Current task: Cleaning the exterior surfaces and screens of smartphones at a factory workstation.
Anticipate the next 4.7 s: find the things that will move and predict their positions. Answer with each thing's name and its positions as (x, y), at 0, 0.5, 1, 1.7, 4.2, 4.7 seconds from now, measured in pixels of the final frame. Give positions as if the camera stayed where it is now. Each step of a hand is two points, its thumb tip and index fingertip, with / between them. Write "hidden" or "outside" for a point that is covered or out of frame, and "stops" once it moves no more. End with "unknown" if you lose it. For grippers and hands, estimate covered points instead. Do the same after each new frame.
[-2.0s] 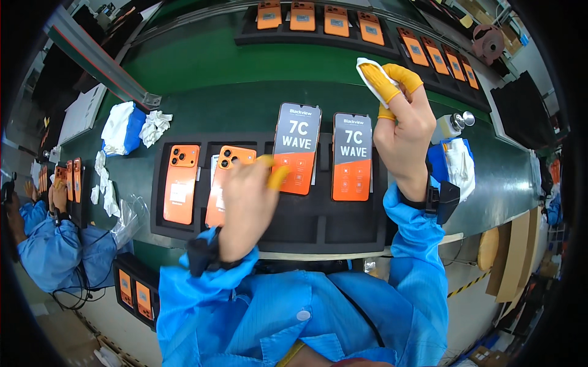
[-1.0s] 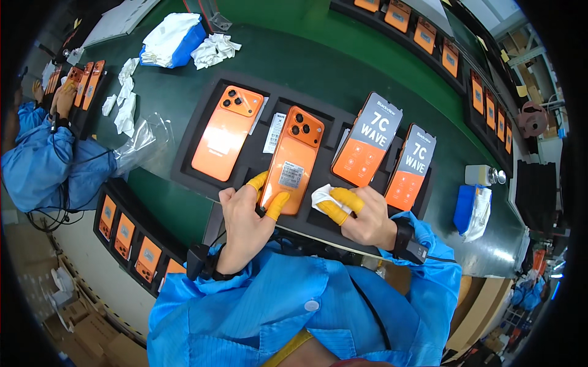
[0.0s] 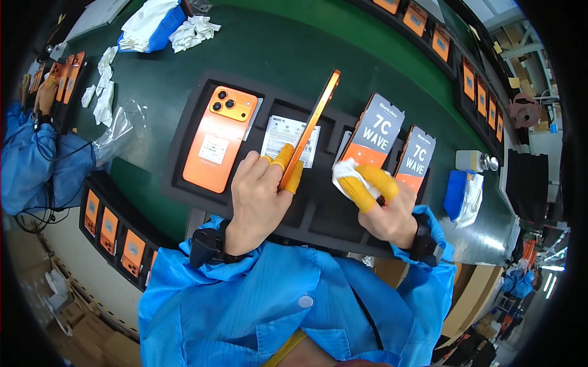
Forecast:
orange smartphone: (311, 127) (309, 136) (317, 124) (298, 127) (322, 109) (329, 112)
white cleaning cloth: (346, 173) (322, 112) (311, 139) (308, 92) (343, 93) (372, 52)
left hand: (284, 178)/(276, 182) (285, 182)/(275, 187) (286, 181)/(278, 182) (293, 131)/(281, 126) (304, 92)/(326, 113) (311, 94)/(333, 119)
right hand: (350, 198)/(338, 179) (328, 151)/(318, 132) (324, 165)/(314, 151) (321, 120)/(314, 97) (351, 125)/(343, 103) (377, 85)/(372, 56)

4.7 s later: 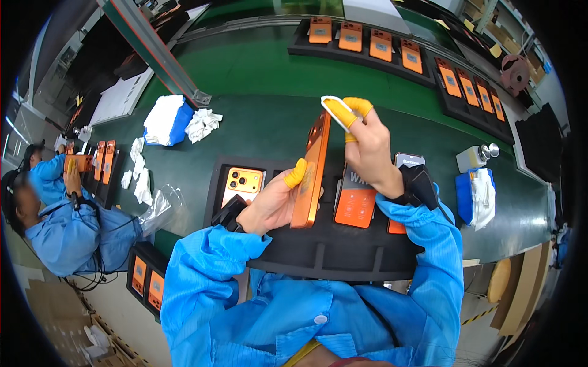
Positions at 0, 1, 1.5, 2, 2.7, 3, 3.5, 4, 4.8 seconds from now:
orange smartphone: (312, 170) (294, 152) (294, 145) (296, 151) (274, 167) (296, 182) (301, 201) stops
orange smartphone: (241, 193) (241, 193) (241, 193) (241, 193) (241, 193) (241, 193) (241, 193) (252, 210) (235, 210)
white cleaning cloth: (333, 107) (320, 137) (299, 169) (337, 132) (312, 218) (310, 169) (308, 229) (315, 243) (324, 224)
left hand: (296, 159)/(320, 173) (278, 152)/(299, 148) (275, 154)/(297, 150) (281, 156)/(301, 150) (288, 195)/(278, 178) (312, 200)/(303, 194) (251, 223)/(229, 214) (272, 225)/(240, 213) (239, 232)/(229, 223)
right hand: (347, 132)/(332, 111) (331, 168)/(318, 144) (319, 190)/(305, 173) (341, 159)/(329, 134) (330, 225)/(313, 223) (327, 187)/(308, 175) (331, 232)/(309, 231) (336, 245)/(317, 244) (343, 231)/(318, 226)

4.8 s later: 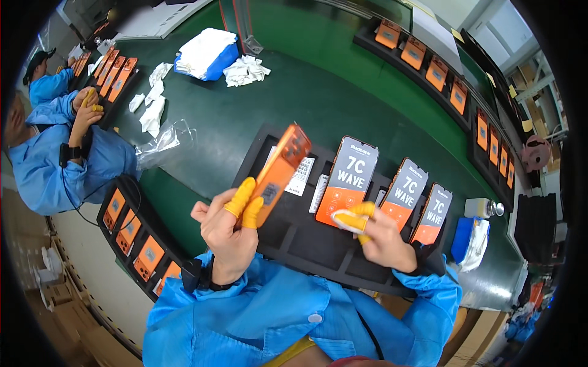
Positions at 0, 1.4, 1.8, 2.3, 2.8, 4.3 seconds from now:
orange smartphone: (277, 176) (287, 170) (293, 168) (305, 145) (334, 147) (331, 177)
white cleaning cloth: (343, 218) (301, 131) (307, 116) (339, 121) (362, 147) (364, 125)
left hand: (257, 199)/(251, 187) (282, 208)/(274, 204) (292, 210)/(278, 190) (292, 163)/(298, 144) (311, 155)/(320, 134) (321, 149)/(338, 154)
right hand: (357, 231)/(338, 218) (318, 164)/(302, 143) (323, 141)/(309, 120) (348, 157)/(340, 123) (365, 184)/(364, 154) (369, 155)/(366, 127)

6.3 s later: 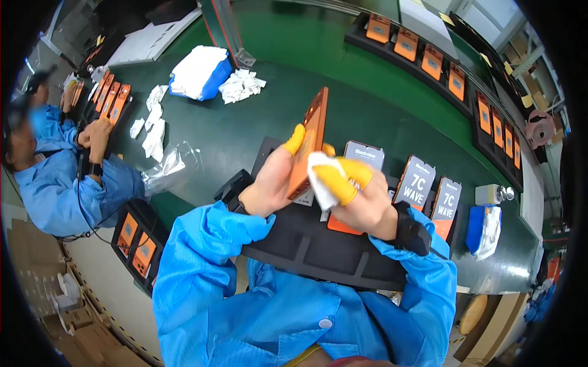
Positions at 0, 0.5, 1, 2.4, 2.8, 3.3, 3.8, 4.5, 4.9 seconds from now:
orange smartphone: (310, 144) (300, 129) (290, 129) (294, 132) (289, 134) (289, 135) (287, 135) (288, 157) (277, 132)
white cleaning cloth: (321, 177) (333, 132) (317, 127) (282, 170) (312, 145) (288, 165) (304, 143) (358, 141) (464, 189)
left hand: (297, 129)/(323, 134) (278, 120)/(302, 117) (273, 130)/(287, 118) (265, 136)/(284, 126) (270, 134)/(285, 124) (275, 145)/(289, 129) (273, 136)/(285, 123) (294, 180)/(283, 139) (312, 271)/(325, 249)
right hand: (327, 185)/(320, 166) (329, 146)/(328, 120) (325, 153)/(316, 124) (303, 191)/(289, 176) (325, 178)/(314, 154) (307, 195)/(303, 185) (318, 175)/(311, 156) (375, 172)/(371, 156) (461, 199)/(466, 180)

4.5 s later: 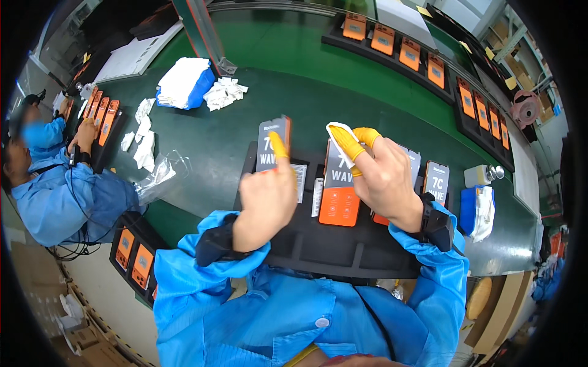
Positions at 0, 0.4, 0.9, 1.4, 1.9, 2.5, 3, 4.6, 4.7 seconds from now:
orange smartphone: (273, 156) (257, 134) stops
white cleaning cloth: (337, 133) (450, 171) (426, 190) (386, 181) (374, 187) (378, 182) (382, 178) (369, 173) (368, 173)
left hand: (280, 179)/(267, 140) (307, 266)/(317, 243) (301, 266)/(309, 251) (380, 155)/(386, 163) (370, 167)/(377, 167) (373, 159)/(384, 159) (370, 169)/(371, 161) (352, 151)/(359, 150) (353, 151)/(359, 150)
right hand: (358, 162)/(351, 146) (448, 181)/(452, 162) (443, 191)/(434, 178) (387, 192)/(391, 165) (392, 180)/(389, 162) (394, 177)/(389, 158) (395, 176)/(394, 156) (389, 161)/(387, 147) (389, 162)/(388, 148)

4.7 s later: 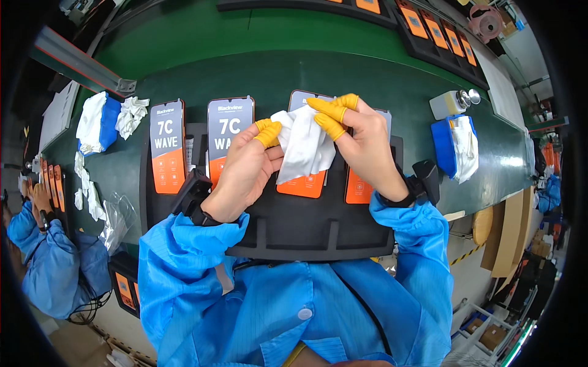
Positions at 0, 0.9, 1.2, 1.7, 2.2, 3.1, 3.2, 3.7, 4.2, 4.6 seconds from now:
white cleaning cloth: (302, 144) (293, 127) (291, 134) (303, 146) (297, 170) (307, 140) (311, 134) (293, 132) (324, 153) (347, 126)
left hand: (276, 124)/(286, 119) (248, 107)/(266, 100) (244, 109)/(274, 100) (253, 110)/(307, 113) (246, 111)/(311, 111) (278, 119)/(305, 112) (278, 120)/(299, 114) (268, 120)/(306, 117) (300, 142)/(307, 135) (293, 158)/(299, 144)
right hand: (324, 123)/(317, 106) (349, 103)/(341, 79) (319, 123)/(301, 123) (311, 159)/(311, 138) (314, 168)/(296, 139) (339, 121)/(332, 107) (336, 115)/(332, 101) (306, 152)/(305, 134) (350, 132)/(327, 127) (368, 121)/(360, 109)

